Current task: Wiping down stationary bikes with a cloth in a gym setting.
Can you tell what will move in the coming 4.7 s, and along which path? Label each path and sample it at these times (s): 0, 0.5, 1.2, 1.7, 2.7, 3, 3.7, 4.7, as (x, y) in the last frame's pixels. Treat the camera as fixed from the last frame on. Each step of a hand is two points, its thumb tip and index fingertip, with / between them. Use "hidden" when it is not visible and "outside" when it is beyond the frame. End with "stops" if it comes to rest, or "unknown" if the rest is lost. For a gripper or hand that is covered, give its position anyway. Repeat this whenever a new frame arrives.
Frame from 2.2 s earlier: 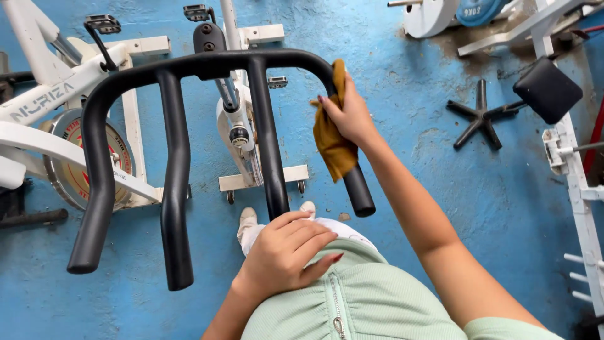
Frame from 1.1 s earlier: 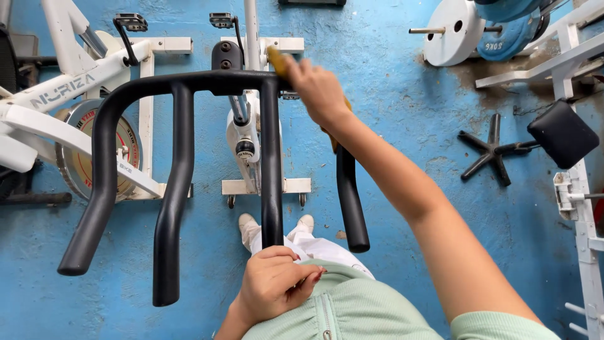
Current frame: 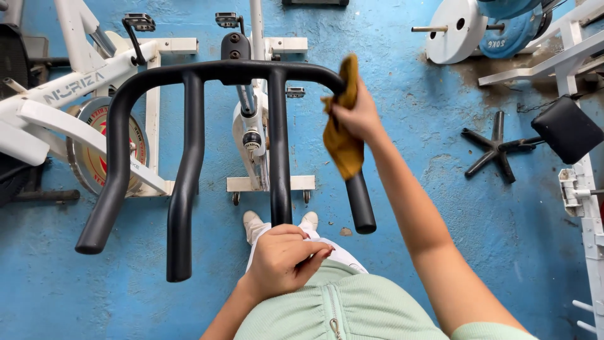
mustard yellow cloth: (343, 132) (345, 177) (339, 122) (345, 160) (335, 112) (325, 113) (257, 104) (289, 83)
left hand: (326, 248)/(327, 249) (315, 251)/(318, 253) (315, 258)/(313, 260) (317, 222)/(321, 216) (292, 222)/(285, 236) (294, 239)/(288, 253) (328, 218)/(310, 230) (356, 215)/(329, 216)
right hand: (333, 107)/(344, 70) (329, 157)/(340, 137) (324, 94)/(342, 65) (333, 147)/(345, 115) (307, 105)/(295, 87) (311, 85)/(307, 91) (218, 93)/(198, 79) (269, 75)/(260, 74)

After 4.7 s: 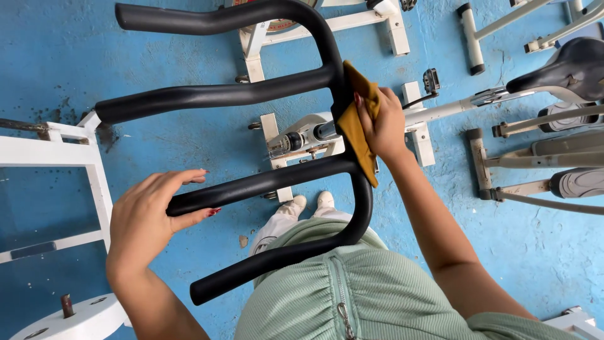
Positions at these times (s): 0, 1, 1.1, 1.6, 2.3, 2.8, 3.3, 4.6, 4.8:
mustard yellow cloth: (357, 121) (354, 110) (358, 119) (374, 96) (359, 89) (364, 83) (366, 73) (376, 100) (334, 84)
left hand: (209, 207)/(202, 176) (212, 204)/(203, 172) (211, 205)/(202, 173) (213, 200)/(205, 167) (215, 194)/(211, 157) (215, 193)/(209, 156) (218, 189)/(213, 154) (221, 206)/(212, 168) (220, 210)/(211, 170)
right hand: (360, 96)/(361, 88) (363, 81)/(367, 82) (365, 100)/(364, 89) (376, 71)/(369, 76) (357, 92)/(363, 100) (362, 95)/(366, 82) (363, 79)/(372, 74) (327, 116)/(338, 79) (327, 68)/(331, 37)

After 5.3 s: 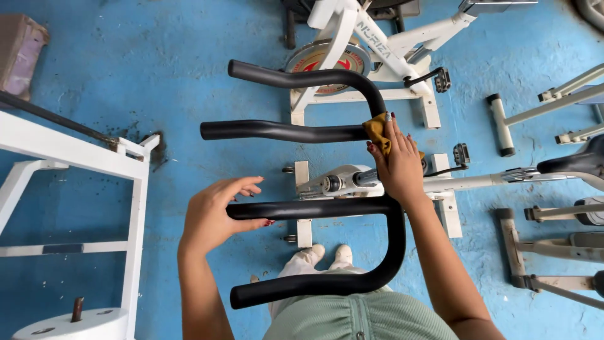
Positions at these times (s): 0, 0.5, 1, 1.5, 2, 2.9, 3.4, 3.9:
mustard yellow cloth: (378, 132) (344, 76) (382, 118) (345, 185) (341, 199) (327, 206) (405, 134) (261, 131)
left hand: (265, 222)/(260, 181) (263, 225)/(258, 184) (267, 221)/(259, 178) (266, 219)/(260, 194) (265, 206)/(254, 182) (269, 182)/(252, 178) (254, 183)/(249, 183) (260, 190)/(253, 186)
right hand: (370, 142)/(389, 114) (342, 69)/(351, 60) (383, 129)/(377, 111) (310, 201)/(312, 180) (330, 224)/(320, 190) (314, 223)/(313, 187) (441, 135)/(429, 129) (256, 148)/(249, 116)

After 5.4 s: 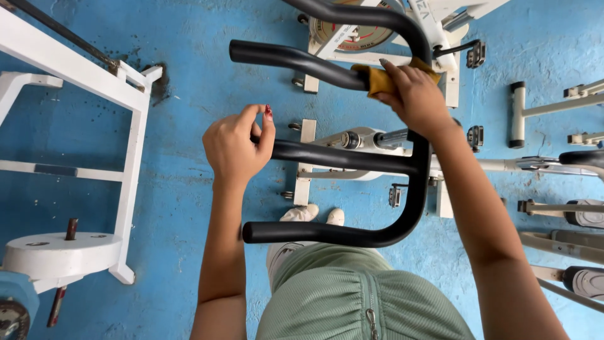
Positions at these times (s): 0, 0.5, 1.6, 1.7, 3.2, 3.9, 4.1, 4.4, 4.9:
mustard yellow cloth: (385, 79) (485, 2) outside (340, 1) (445, 117) (370, 150) (355, 156) (368, 157) (319, 139)
left hand: (265, 111)/(267, 117) (257, 113)/(262, 133) (250, 116)/(263, 121) (251, 116)/(263, 122) (284, 115)/(266, 142) (361, 157)/(363, 115) (369, 175)/(369, 127) (374, 163)/(346, 143) (317, 155)/(297, 130)
right hand: (375, 94)/(384, 61) outside outside (341, 7)/outside (461, 132)/(446, 132) (320, 161)/(317, 126) (350, 175)/(360, 124) (399, 169)/(431, 120) (414, 167)/(437, 121)

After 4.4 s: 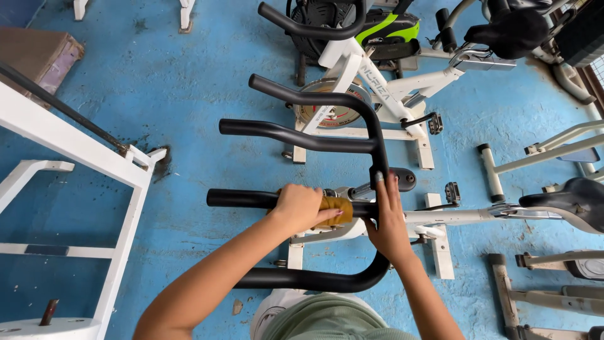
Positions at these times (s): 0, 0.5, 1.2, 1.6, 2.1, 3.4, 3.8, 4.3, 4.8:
mustard yellow cloth: (333, 210) (290, 195) (300, 196) (258, 184) (314, 200) (286, 206) (327, 210) (274, 202) (325, 209)
left hand: (338, 214)/(314, 199) (289, 208)/(271, 188) (300, 208)/(281, 189) (259, 185)/(240, 192) (314, 211)/(297, 191) (284, 220)/(264, 204) (328, 220)/(304, 207) (271, 213)/(252, 201) (320, 221)/(303, 200)
right hand: (361, 220)/(379, 177) (374, 218)/(384, 177) (377, 220)/(391, 179) (377, 219)/(387, 179) (375, 215)/(391, 181) (376, 221)/(395, 181) (377, 224)/(392, 181) stops

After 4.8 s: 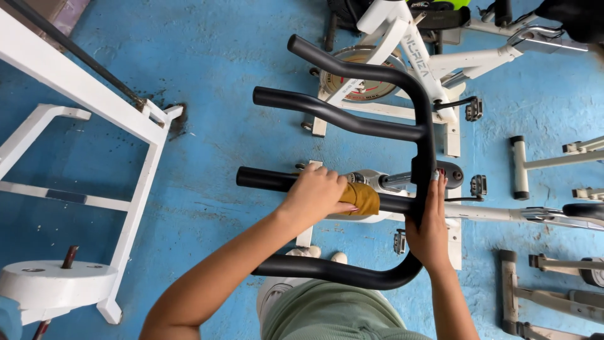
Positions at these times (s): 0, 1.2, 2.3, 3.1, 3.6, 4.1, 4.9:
mustard yellow cloth: (358, 198) (332, 179) (293, 175) (347, 207) (240, 191) (322, 232) (299, 256)
left hand: (351, 211)/(335, 187) (325, 189)/(311, 172) (302, 184)/(295, 156) (286, 246)/(277, 256) (252, 244)/(249, 257) (221, 232)/(221, 227) (219, 251)/(224, 224)
right hand: (408, 217)/(435, 179) (412, 209)/(431, 171) (284, 211)/(306, 153) (351, 224)/(350, 194) (256, 211)/(253, 175) (348, 278)/(328, 240) (313, 274)/(308, 248)

